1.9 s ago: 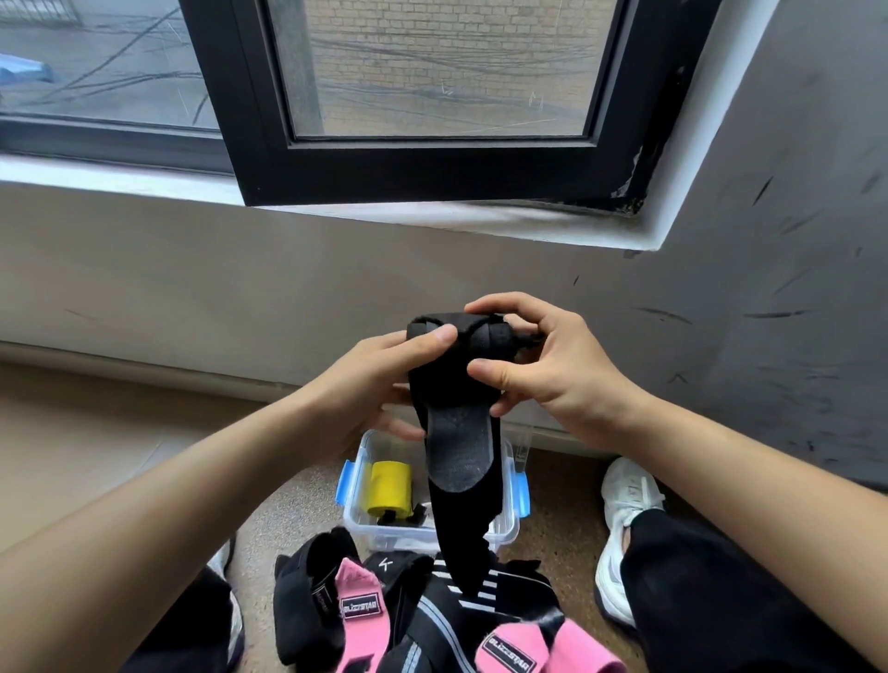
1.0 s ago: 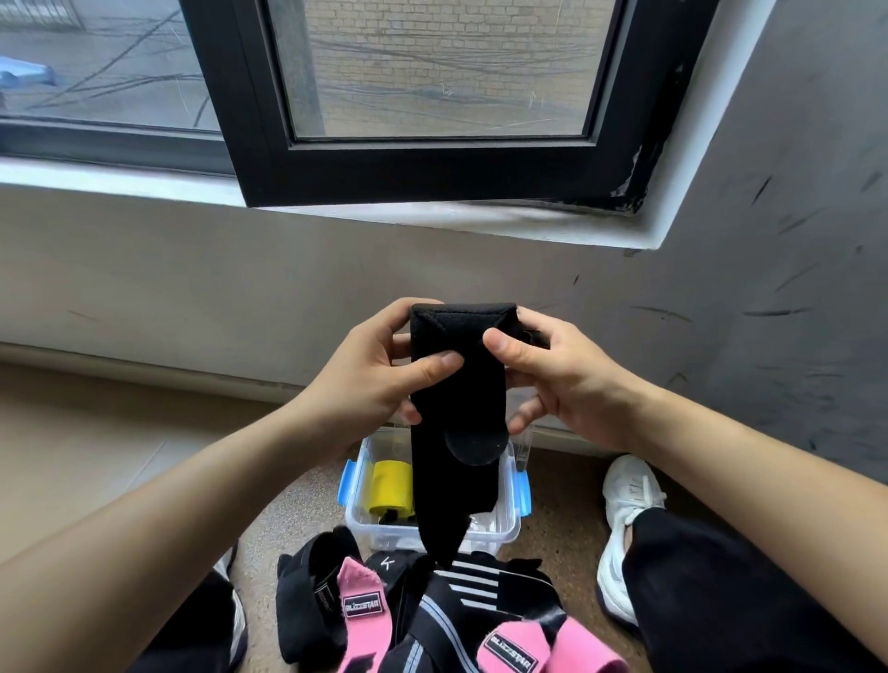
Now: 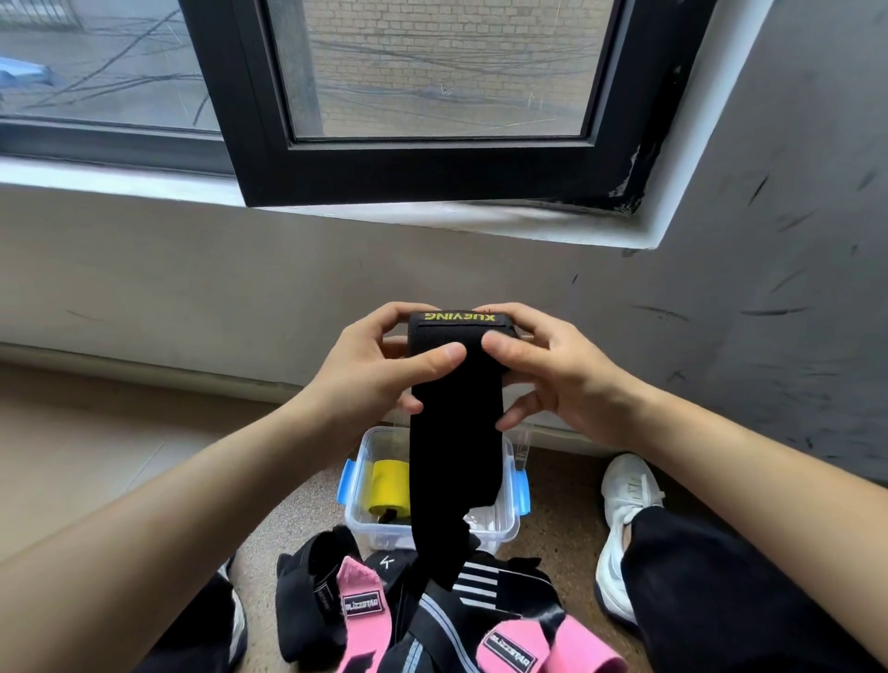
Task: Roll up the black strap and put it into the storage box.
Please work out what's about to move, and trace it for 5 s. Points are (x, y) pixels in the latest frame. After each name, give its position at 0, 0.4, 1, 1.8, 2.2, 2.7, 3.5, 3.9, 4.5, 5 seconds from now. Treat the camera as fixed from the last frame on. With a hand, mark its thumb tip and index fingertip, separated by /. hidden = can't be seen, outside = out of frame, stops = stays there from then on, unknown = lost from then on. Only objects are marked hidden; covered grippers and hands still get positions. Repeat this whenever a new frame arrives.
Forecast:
black strap with yellow lettering: (457, 409) (463, 405) (456, 401) (461, 388) (451, 395) (463, 398) (454, 394) (461, 376) (461, 370) (460, 382)
left hand: (456, 351)/(447, 319) (465, 362)/(453, 315) (459, 356)/(464, 337) (453, 335)/(467, 346) (452, 340)/(458, 333) (451, 372)/(459, 317) (452, 378)/(452, 328) (463, 339)/(457, 310) (445, 373)/(450, 320) (449, 362)/(462, 359)
right hand: (481, 345)/(464, 326) (491, 339)/(466, 329) (481, 378)/(471, 324) (485, 354)/(472, 323) (475, 381)/(463, 319) (481, 341)/(467, 338) (476, 337)/(455, 338) (485, 343)/(465, 326) (480, 332)/(460, 334) (485, 389)/(462, 351)

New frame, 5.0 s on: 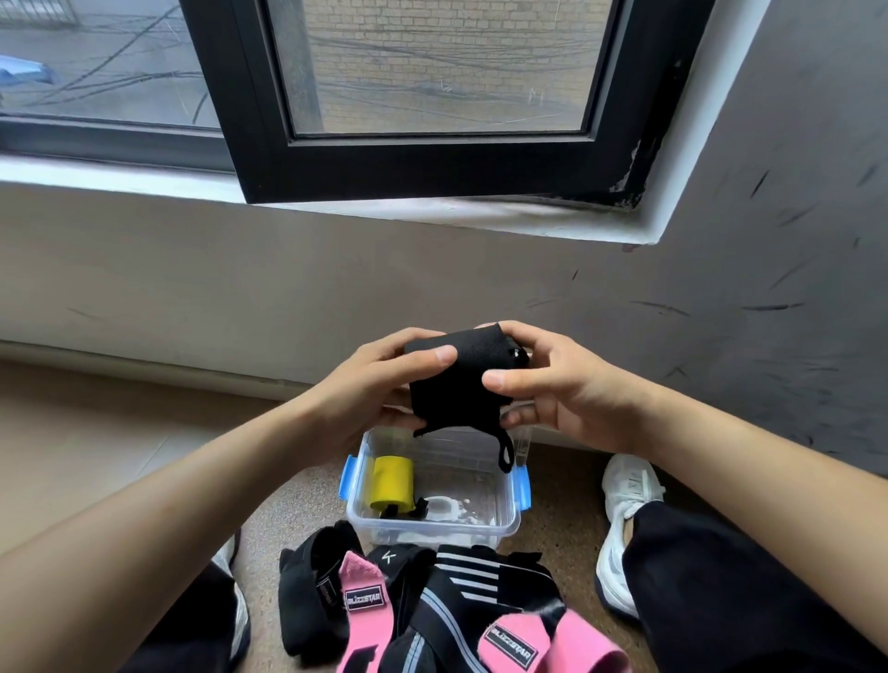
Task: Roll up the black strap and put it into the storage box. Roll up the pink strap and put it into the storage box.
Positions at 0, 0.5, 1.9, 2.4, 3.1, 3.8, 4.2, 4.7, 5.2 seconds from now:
black strap with yellow lettering: (461, 377) (453, 412) (429, 482) stops
pink strap with black velcro: (547, 642) (547, 642) (547, 642) (547, 642) outside (487, 670) outside outside outside
black wrap with white stripes: (481, 577) (481, 577) (481, 577) (481, 577) (481, 577) (481, 577) (481, 577) (466, 591) (479, 594)
left hand: (449, 357)/(462, 353) (441, 424)/(435, 364) (404, 512)/(354, 463) (403, 515)/(356, 468) (541, 665)/(510, 640) (410, 647)/(417, 632) (468, 640)/(455, 612) (464, 632)/(455, 633) (469, 627)/(462, 621)
right hand: (486, 383)/(462, 346) (466, 421)/(472, 392) (435, 500)/(429, 453) (448, 500)/(434, 490) (554, 654)/(549, 609) (515, 648)/(506, 605) (498, 650)/(487, 596) (487, 610)/(492, 613) (494, 597)/(498, 600)

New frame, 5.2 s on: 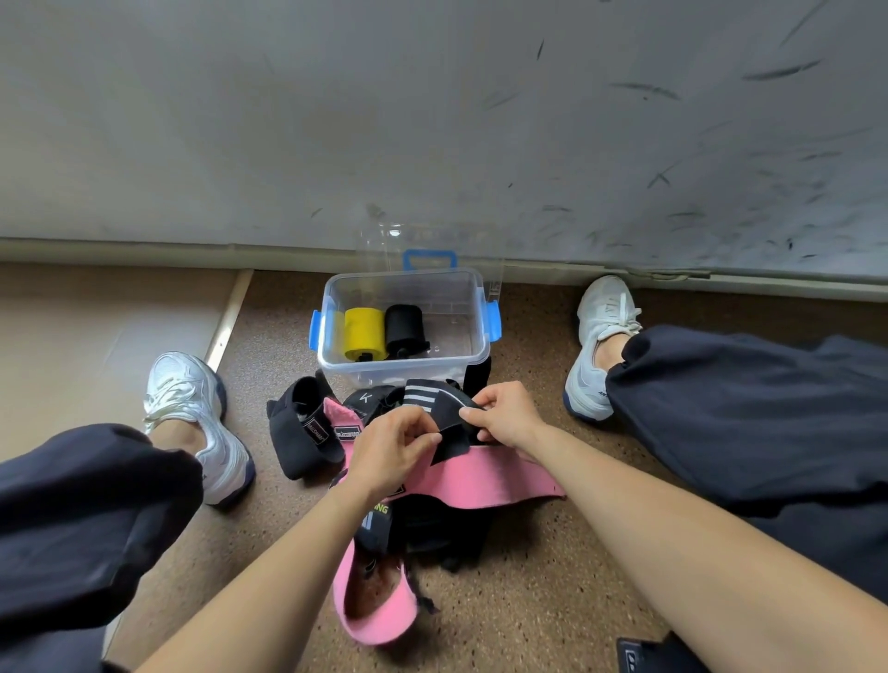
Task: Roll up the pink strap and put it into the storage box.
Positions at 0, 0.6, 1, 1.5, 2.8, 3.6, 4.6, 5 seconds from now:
pink strap with black velcro: (475, 477) (472, 468) (447, 448) (468, 458) (471, 463) (476, 385) (460, 388) (470, 386)
pink strap with black velcro: (347, 572) (347, 572) (347, 572) (347, 572) (302, 544) hidden (230, 277) (219, 213)
left hand: (441, 438)/(434, 434) (432, 428)/(431, 428) (398, 406)/(397, 406) (356, 383)/(354, 384) (363, 491)/(345, 485) (348, 387)/(382, 277) (361, 297)/(363, 291) (380, 299)/(381, 277)
right hand: (465, 414)/(468, 416) (491, 405)/(493, 407) (430, 427)/(429, 417) (516, 419)/(519, 416) (419, 398)/(438, 416) (406, 292)/(396, 319) (428, 291)/(411, 306) (434, 250)/(426, 267)

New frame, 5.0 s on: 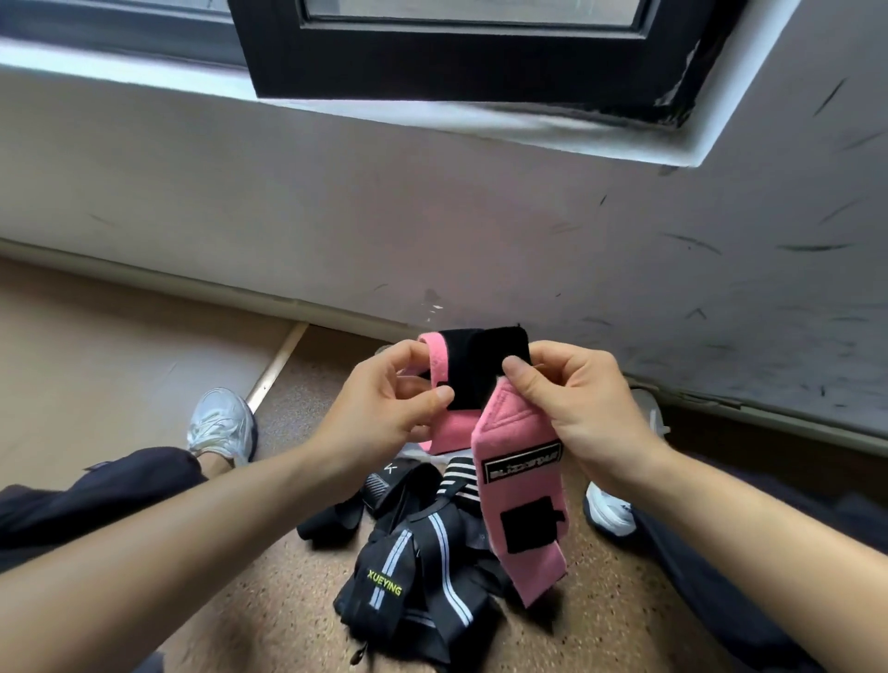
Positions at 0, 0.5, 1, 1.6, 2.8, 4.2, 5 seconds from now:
pink strap with black velcro: (524, 493) (502, 486) (501, 476) (473, 492) (504, 518) (516, 595) hidden
pink strap with black velcro: (452, 389) (444, 375) (446, 363) (440, 367) (454, 458) (453, 364) hidden
left hand: (448, 393)/(453, 375) (463, 400)/(461, 384) (459, 398)/(462, 380) (440, 359)/(444, 372) (443, 429)/(494, 388) (423, 321)/(431, 292) unknown
right hand: (504, 362)/(497, 376) (495, 356)/(489, 352) (487, 354)/(515, 345) (453, 391)/(481, 364) (492, 410)/(471, 371) (480, 336)/(478, 312) unknown

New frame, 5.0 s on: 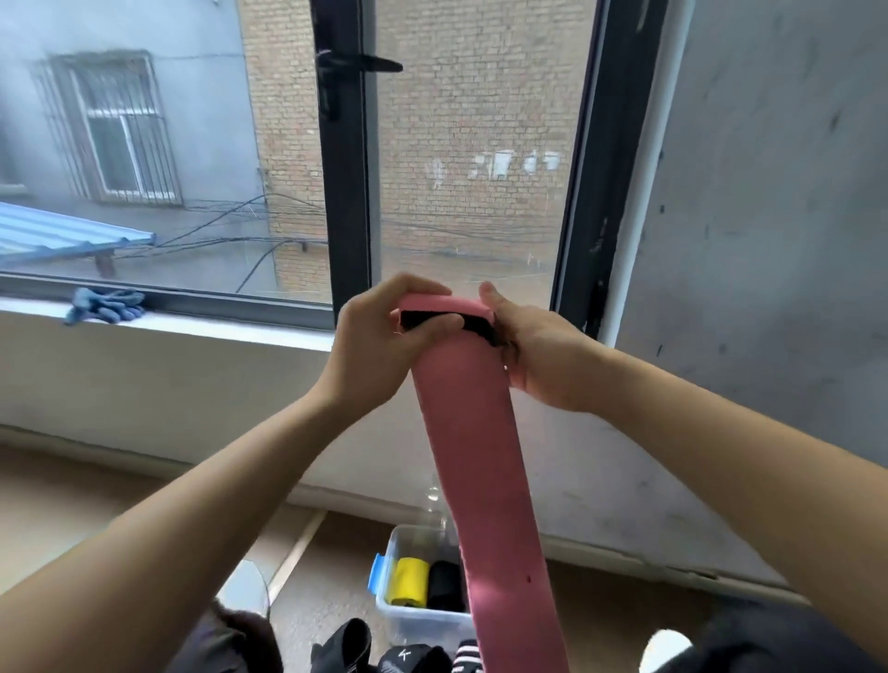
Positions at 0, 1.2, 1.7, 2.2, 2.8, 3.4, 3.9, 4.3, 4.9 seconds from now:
pink strap with black velcro: hidden (418, 619) (411, 604) (415, 604) (420, 591) stops
pink strap with black velcro: (475, 437) (434, 474) (439, 498) (444, 497) (450, 486) (446, 479) (448, 478) (446, 487) (446, 479)
left hand: (458, 317)/(450, 297) (424, 416)/(433, 411) (431, 455)/(439, 450) (438, 464)/(439, 457) (444, 439)/(452, 455) (440, 451)/(441, 433) (450, 447)/(445, 444) (444, 449)/(446, 450) (445, 457)/(441, 438)
right hand: (477, 285)/(459, 329) (446, 405)/(439, 411) (448, 457)/(443, 450) (453, 453)/(447, 452) (460, 456)/(452, 442) (455, 444)/(449, 439) (458, 444)/(452, 435) (456, 464)/(453, 443) (455, 447)/(452, 436)

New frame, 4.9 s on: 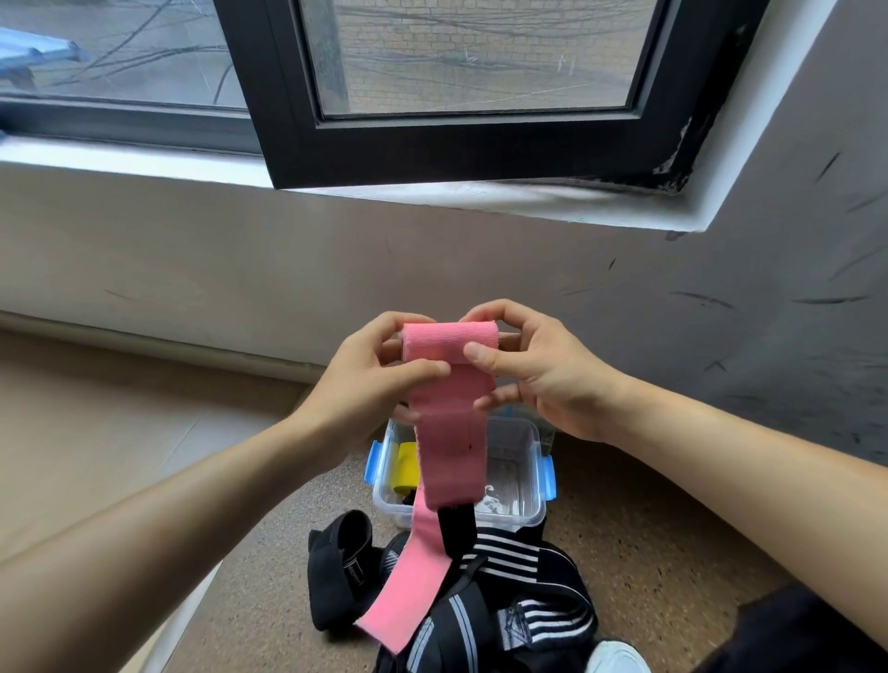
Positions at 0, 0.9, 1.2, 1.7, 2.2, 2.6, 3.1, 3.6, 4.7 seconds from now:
pink strap with black velcro: (413, 583) (413, 584) (416, 580) (409, 594) (406, 598) (411, 578) (411, 574) (428, 552) (403, 525)
left hand: (449, 367)/(441, 333) (452, 376)/(449, 334) (456, 368)/(466, 355) (450, 349)/(461, 350) (442, 377)/(455, 328) (444, 348)/(453, 349) (449, 371)/(447, 335) (441, 370)/(447, 333) (441, 373)/(449, 343)
right hand: (466, 352)/(460, 330) (467, 348)/(457, 339) (465, 359)/(464, 337) (463, 361)/(462, 330) (463, 348)/(448, 348) (459, 379)/(456, 345) (468, 347)/(450, 337) (464, 380)/(452, 328) (470, 369)/(459, 335)

